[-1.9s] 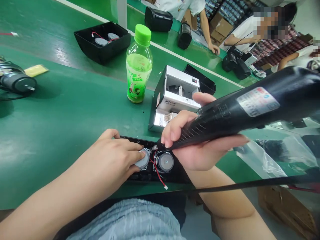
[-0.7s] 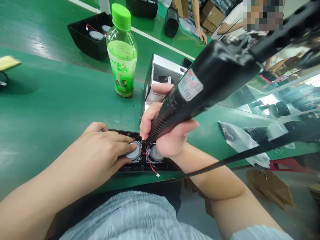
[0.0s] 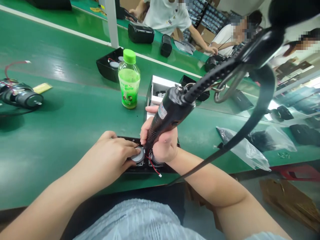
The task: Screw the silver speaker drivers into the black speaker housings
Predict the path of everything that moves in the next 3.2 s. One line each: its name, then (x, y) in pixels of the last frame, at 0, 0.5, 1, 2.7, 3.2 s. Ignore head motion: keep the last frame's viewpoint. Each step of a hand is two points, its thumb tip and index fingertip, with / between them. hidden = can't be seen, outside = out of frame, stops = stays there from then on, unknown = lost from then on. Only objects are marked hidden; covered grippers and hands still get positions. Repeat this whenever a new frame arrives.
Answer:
black electric screwdriver: (166, 115) (220, 78) (211, 86) (215, 156) (241, 165)
left hand: (133, 158)/(139, 158) (133, 159)/(138, 157) (134, 159)/(139, 158) (178, 204)/(174, 175) (199, 227)/(183, 209)
right hand: (168, 133)/(152, 120) (238, 89)/(192, 77) (238, 98)/(184, 87) unknown

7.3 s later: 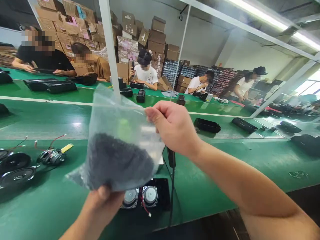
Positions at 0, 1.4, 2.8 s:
clear plastic bag full of black screws: (119, 148) (123, 126) (120, 123)
left hand: (103, 182)/(116, 153) (131, 123)/(122, 117) (116, 124)/(114, 122)
right hand: (139, 108)/(152, 124) (152, 120)/(158, 125) (131, 101)/(142, 109)

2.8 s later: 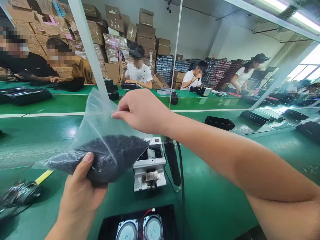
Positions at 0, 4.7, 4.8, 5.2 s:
black electric screwdriver: (171, 160) (209, 155) (212, 155) (206, 164)
clear plastic bag full of black screws: (100, 147) (219, 163) stops
right hand: (111, 115)/(128, 123) (208, 157)/(198, 151) (217, 159)/(202, 150) (222, 181)/(187, 153)

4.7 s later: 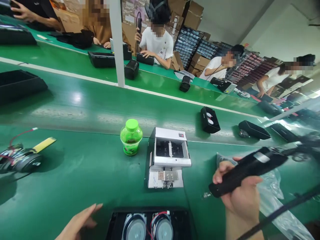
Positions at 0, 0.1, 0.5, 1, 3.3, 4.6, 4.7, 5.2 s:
black electric screwdriver: (247, 170) (255, 173) (307, 222) (230, 209) hidden outside outside hidden
right hand: (259, 178)/(232, 160) (281, 187)/(241, 162) unknown

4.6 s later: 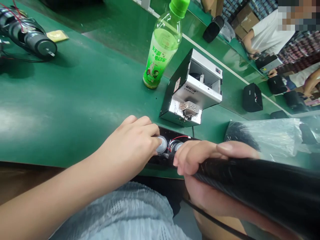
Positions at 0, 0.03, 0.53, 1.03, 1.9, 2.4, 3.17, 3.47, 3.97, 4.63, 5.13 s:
black electric screwdriver: (260, 187) (262, 190) hidden (308, 145) outside hidden (228, 100) (220, 100) hidden (224, 100) (275, 86)
left hand: (157, 147)/(157, 147) (157, 147)/(157, 147) (156, 146)/(158, 148) (146, 160)/(143, 118) (148, 160)/(146, 119) (148, 160)/(148, 118) (154, 171)/(150, 117) (155, 170)/(151, 117) (155, 170)/(151, 117) (156, 169)/(151, 118) (152, 166)/(148, 118)
right hand: (238, 175)/(234, 150) (225, 173)/(232, 154) (257, 213)/(210, 162) unknown

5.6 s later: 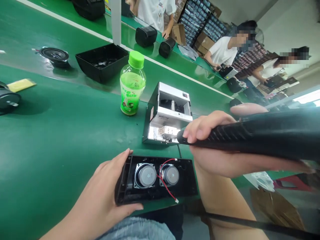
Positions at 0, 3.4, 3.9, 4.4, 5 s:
black electric screwdriver: (260, 135) (254, 118) (301, 117) outside (226, 69)
left hand: (140, 198)/(128, 151) (153, 144)/(163, 123) (177, 100)/(175, 101) (180, 90)/(174, 87) (133, 114)/(132, 116)

